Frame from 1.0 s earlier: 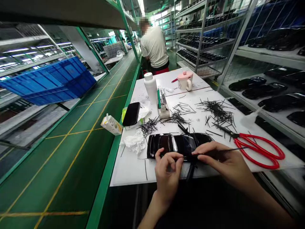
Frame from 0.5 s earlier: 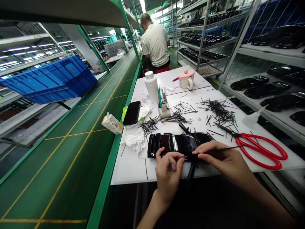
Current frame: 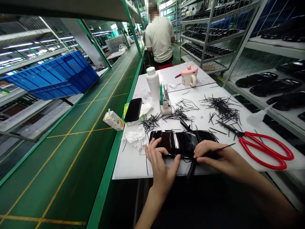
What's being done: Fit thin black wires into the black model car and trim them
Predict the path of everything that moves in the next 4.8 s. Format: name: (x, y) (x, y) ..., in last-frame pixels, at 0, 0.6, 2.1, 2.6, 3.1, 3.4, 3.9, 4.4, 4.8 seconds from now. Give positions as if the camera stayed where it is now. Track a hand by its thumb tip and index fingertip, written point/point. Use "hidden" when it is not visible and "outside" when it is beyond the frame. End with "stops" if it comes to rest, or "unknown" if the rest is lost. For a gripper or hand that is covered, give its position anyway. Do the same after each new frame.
black tweezers: (214, 150) (211, 156) (210, 157) (210, 157) (203, 152) (194, 152) (209, 151) (202, 153) (269, 120)
right hand: (197, 159)/(197, 161) (194, 157)/(195, 161) (193, 157)/(193, 160) (193, 157)/(193, 160) (191, 153)/(191, 157) (186, 152)/(190, 158) (191, 152)/(195, 158) (188, 154)/(192, 159) (246, 116)/(247, 123)

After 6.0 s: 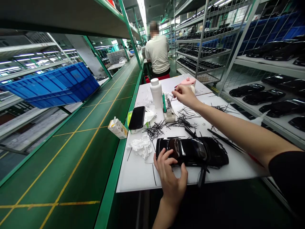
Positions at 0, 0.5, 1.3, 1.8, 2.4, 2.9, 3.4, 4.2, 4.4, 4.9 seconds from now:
black model car: (191, 151) (190, 151) (190, 150) (189, 150) (189, 152) (189, 152) (191, 152) (183, 150) (179, 152) (181, 153)
black tweezers: (224, 140) (224, 140) (224, 140) (224, 140) hidden hidden hidden (221, 134) (218, 136) (232, 141)
thin black wire: (172, 98) (193, 111) (201, 157) (198, 159) (201, 142) hidden hidden hidden hidden hidden
left hand: (179, 165)/(178, 166) (179, 164)/(179, 156) (181, 163)/(179, 155) (181, 163)/(179, 155) (203, 188)/(185, 167) (174, 168)/(171, 160) (181, 188)/(174, 169) (187, 179)/(183, 152) (180, 179)/(172, 157) (185, 173)/(167, 153)
right hand: (171, 94)/(175, 97) (194, 100)/(202, 106) (213, 149)/(215, 155) (209, 156)/(210, 160) (206, 140)/(209, 144) (163, 108)/(166, 107) (211, 147)/(203, 134) (228, 140)/(223, 138) (227, 140)/(221, 138) (210, 144)/(210, 143)

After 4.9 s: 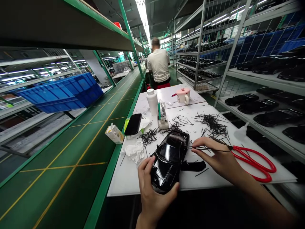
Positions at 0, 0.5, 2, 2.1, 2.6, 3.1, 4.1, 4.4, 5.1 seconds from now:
black tweezers: (210, 149) (204, 152) (231, 140) (226, 141) (210, 147) stops
left hand: (170, 178)/(153, 158) (170, 181)/(154, 161) (181, 149)/(189, 147) (180, 148)/(186, 144) (179, 146)/(181, 141) (181, 146)/(181, 140) (184, 146)/(179, 145) (184, 146)/(179, 145) (183, 145)/(175, 146)
right hand: (193, 151)/(194, 150) (191, 153)/(191, 154) (217, 140)/(218, 145) (213, 143)/(217, 149) (199, 132)/(199, 134) (193, 132)/(197, 133) (182, 144)/(185, 148) (181, 145)/(185, 148) (181, 142)/(185, 148)

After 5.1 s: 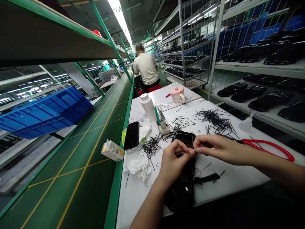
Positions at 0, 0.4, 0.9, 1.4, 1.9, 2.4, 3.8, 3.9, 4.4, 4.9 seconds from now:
thin black wire: (195, 150) (194, 150) (194, 151) (197, 152) (196, 154) (196, 157) (193, 165) (194, 166) (193, 167) (193, 169)
left hand: (195, 152)/(186, 154) (195, 152)/(186, 153) (195, 153)/(187, 154) (191, 158)/(193, 156) (192, 158)/(191, 157) (191, 160)/(193, 157) (178, 148)/(175, 146) (179, 149)/(176, 146) (182, 148)/(179, 146) (183, 148)/(180, 147)
right hand: (193, 150)/(198, 154) (194, 150)/(197, 153) (196, 152)/(198, 156) (202, 150)/(203, 154) (198, 152)/(198, 155) (199, 155)/(200, 159) (199, 166)/(194, 168) (199, 166)/(195, 169) (199, 168)/(194, 170) (199, 171)/(195, 173)

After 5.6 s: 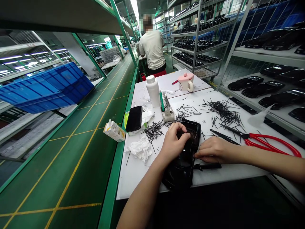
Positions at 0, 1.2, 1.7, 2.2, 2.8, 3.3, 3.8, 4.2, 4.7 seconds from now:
red-handled scissors: (263, 142) (263, 142) (263, 142) (257, 143) (248, 151) (239, 155) (239, 157) (262, 132) (257, 134)
small translucent glue bottle: (257, 119) (257, 119) (257, 119) (257, 119) (257, 119) (257, 119) (257, 119) (257, 119) (255, 112)
thin black wire: (193, 156) (197, 154) (203, 146) (203, 140) (199, 139) (200, 140) (199, 140) (199, 139) (196, 138)
left hand: (187, 134)/(184, 134) (194, 142)/(196, 141) (201, 149)/(199, 146) (195, 144)/(190, 144) (194, 140)/(186, 141) (195, 140)/(186, 142) (195, 141)/(186, 143) (195, 140)/(186, 142) (192, 138)/(184, 140)
right hand: (200, 158)/(193, 159) (200, 157)/(197, 160) (205, 145)/(202, 152) (256, 141)/(246, 134) (248, 159)/(240, 141) (236, 163)/(230, 146) (234, 164)/(226, 150) (256, 137)/(253, 127) (246, 111)/(246, 106)

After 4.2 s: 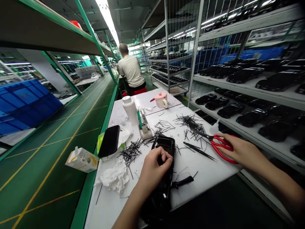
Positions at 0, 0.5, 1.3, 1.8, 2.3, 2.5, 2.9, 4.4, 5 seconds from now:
small translucent glue bottle: (214, 129) (212, 126) (186, 158) (186, 158) (187, 157) (207, 150) (212, 130) (209, 133) (209, 133)
thin black wire: (173, 158) (171, 157) (170, 158) (170, 158) (170, 157) (166, 156) (167, 157) (175, 160) (175, 160)
left hand: (171, 159)/(162, 162) (168, 158)/(160, 161) (167, 159)/(160, 161) (168, 159)/(160, 160) (167, 158)/(161, 160) (164, 156)/(158, 159) (164, 156)/(159, 160) (172, 161)/(164, 165) (173, 162)/(164, 165)
right hand: (219, 147)/(216, 138) (207, 126)/(207, 121) (174, 155)/(179, 164) (175, 156)/(179, 164) (175, 156)/(179, 164) (194, 142)/(190, 144) (209, 130)/(207, 126) (183, 157)/(186, 155) (181, 158)/(184, 157)

